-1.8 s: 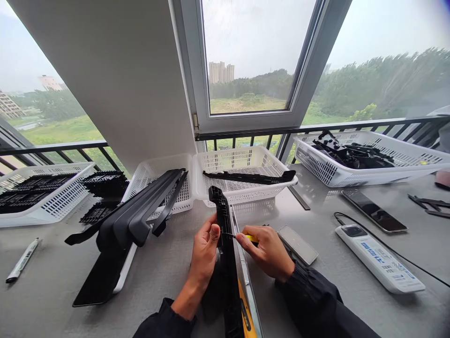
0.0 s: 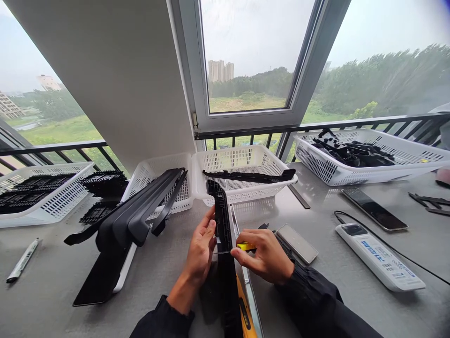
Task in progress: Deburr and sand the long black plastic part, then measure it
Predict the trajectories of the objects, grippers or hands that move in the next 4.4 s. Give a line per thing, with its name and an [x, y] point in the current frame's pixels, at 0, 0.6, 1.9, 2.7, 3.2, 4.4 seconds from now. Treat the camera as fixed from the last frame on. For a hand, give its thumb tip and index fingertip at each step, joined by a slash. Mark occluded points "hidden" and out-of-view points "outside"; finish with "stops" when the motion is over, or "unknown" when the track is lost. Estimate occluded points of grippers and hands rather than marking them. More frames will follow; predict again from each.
long black plastic part: [226, 247] [226, 240] [220, 234] [231, 229] [223, 223] [221, 222]
yellow utility knife: [243, 247] [249, 234] [251, 233] [262, 226] [253, 234] [250, 236]
left hand: [217, 219]/[219, 204] [220, 222]/[225, 211] [220, 218]/[227, 217] [229, 227]/[234, 215] [219, 220]/[228, 210] [213, 216]/[224, 208]
right hand: [230, 247]/[242, 256] [235, 229]/[248, 242] [235, 228]/[248, 243] [244, 218]/[246, 223] [238, 229]/[244, 240] [235, 232]/[238, 242]

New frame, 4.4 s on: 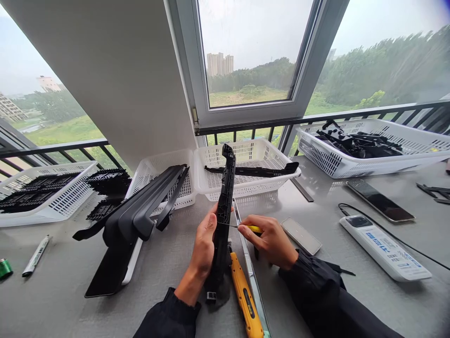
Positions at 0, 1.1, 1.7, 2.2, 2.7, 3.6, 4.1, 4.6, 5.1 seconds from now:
long black plastic part: [224, 216] [229, 218] [213, 206] [210, 203] [212, 203] [224, 205] [216, 200] [216, 194] [215, 194]
yellow utility knife: [253, 229] [254, 230] [259, 225] [255, 226] [256, 228] [252, 232] [246, 241] [249, 232] [250, 231]
left hand: [216, 210]/[226, 203] [222, 213]/[229, 203] [218, 210]/[211, 198] [219, 211]/[207, 196] [216, 209]/[209, 195] [217, 211]/[223, 212] [209, 208]/[214, 221] [216, 209]/[215, 225] [215, 211]/[215, 227]
right hand: [238, 226]/[241, 235] [240, 227]/[242, 236] [244, 219]/[251, 236] [240, 220]/[245, 233] [241, 226]/[246, 237] [237, 229]/[241, 234] [231, 243]/[236, 245] [235, 234]/[239, 237] [236, 233]/[239, 236]

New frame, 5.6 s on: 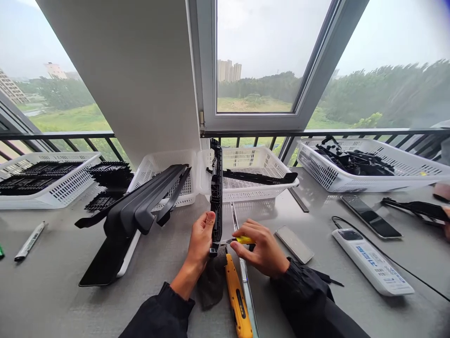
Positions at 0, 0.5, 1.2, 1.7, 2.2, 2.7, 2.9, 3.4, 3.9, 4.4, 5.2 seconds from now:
long black plastic part: [217, 196] [218, 196] [219, 198] [218, 197] [218, 195] [218, 194] [218, 196] [219, 197] [223, 200] [232, 201] [223, 196]
yellow utility knife: [245, 240] [245, 241] [242, 247] [243, 246] [247, 238] [249, 233] [248, 237] [249, 236] [254, 229] [257, 225] [245, 236]
left hand: [217, 210]/[217, 225] [218, 211]/[217, 226] [217, 212]/[217, 227] [217, 211]/[216, 227] [216, 210]/[214, 226] [217, 209]/[214, 226] [217, 210]/[213, 227] [217, 210]/[214, 227] [222, 214]/[220, 231] [228, 216]/[225, 235] [218, 211]/[214, 230]
right hand: [233, 242]/[235, 245] [232, 236]/[235, 245] [230, 247]/[232, 252] [230, 243]/[232, 251] [233, 238]/[237, 245] [236, 232]/[241, 241] [235, 232]/[238, 242] [236, 230]/[240, 240] [241, 224]/[244, 236] [244, 220]/[244, 227] [233, 235]/[235, 237]

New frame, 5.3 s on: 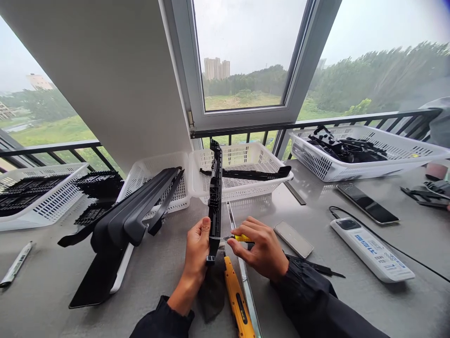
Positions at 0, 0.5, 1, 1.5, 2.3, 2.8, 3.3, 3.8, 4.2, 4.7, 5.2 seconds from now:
long black plastic part: [215, 199] [214, 199] [216, 204] [222, 215] [227, 218] [225, 220] [223, 218] [202, 204] [194, 203] [214, 219] [221, 223]
yellow utility knife: [242, 238] [241, 241] [252, 226] [249, 232] [251, 228] [250, 230] [251, 229] [248, 231] [249, 233] [251, 230] [252, 234]
left hand: [210, 216]/[208, 235] [210, 216]/[208, 235] [217, 218]/[217, 229] [225, 228]/[226, 221] [229, 230]/[232, 224] [223, 229]/[230, 224] [225, 226]/[225, 218] [225, 225]/[213, 217] [227, 227]/[217, 219] [221, 236]/[220, 215] unknown
right hand: [228, 238]/[231, 240] [227, 242]/[230, 243] [240, 222]/[240, 232] [236, 225]/[239, 236] [238, 223]/[238, 232] [238, 224]/[239, 233] [238, 221]/[239, 232] [235, 225]/[234, 234] [234, 229]/[236, 238] [239, 229]/[242, 236] [240, 234]/[243, 243]

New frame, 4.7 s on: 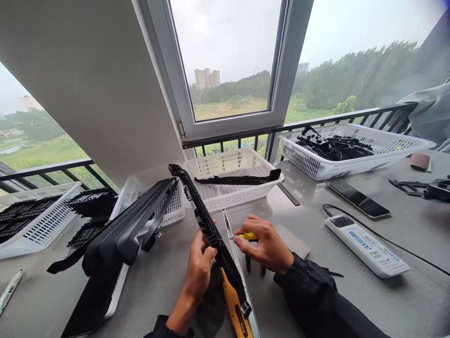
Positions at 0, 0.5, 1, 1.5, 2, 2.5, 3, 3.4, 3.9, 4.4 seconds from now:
long black plastic part: [210, 228] [216, 232] [223, 235] [219, 239] [212, 239] [219, 240] [219, 244] [220, 242] [220, 241] [219, 245]
yellow utility knife: [247, 236] [248, 240] [254, 225] [249, 232] [242, 245] [251, 228] [248, 232] [248, 232] [242, 236] [244, 236]
right hand: [235, 236]/[238, 243] [236, 241]/[239, 251] [241, 222]/[244, 233] [236, 229]/[240, 239] [231, 250]/[235, 255] [238, 226]/[243, 236] [236, 233]/[240, 240] [235, 232]/[240, 243] [231, 232]/[237, 247] [231, 233]/[241, 247]

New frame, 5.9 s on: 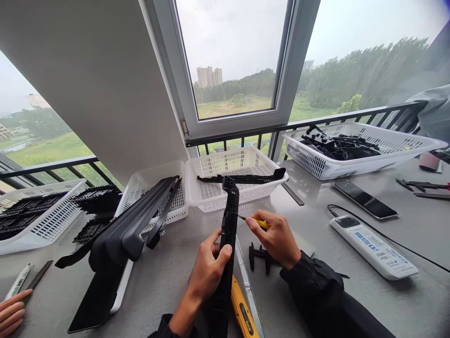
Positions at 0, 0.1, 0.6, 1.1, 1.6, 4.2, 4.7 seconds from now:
long black plastic part: [226, 253] [227, 254] [228, 254] [222, 248] [215, 249] [187, 265] [220, 276]
yellow utility knife: [261, 223] [262, 222] [261, 223] [250, 229] [241, 232] [227, 258] [276, 286]
left hand: [233, 242]/[234, 234] [233, 242]/[233, 234] [237, 244]/[237, 236] [225, 238]/[220, 221] [218, 231]/[216, 221] [189, 246]/[189, 244] [218, 263]/[218, 253]
right hand: [247, 217]/[252, 230] [247, 217]/[252, 231] [247, 217]/[250, 229] [240, 226]/[240, 233] [231, 232]/[230, 229] unknown

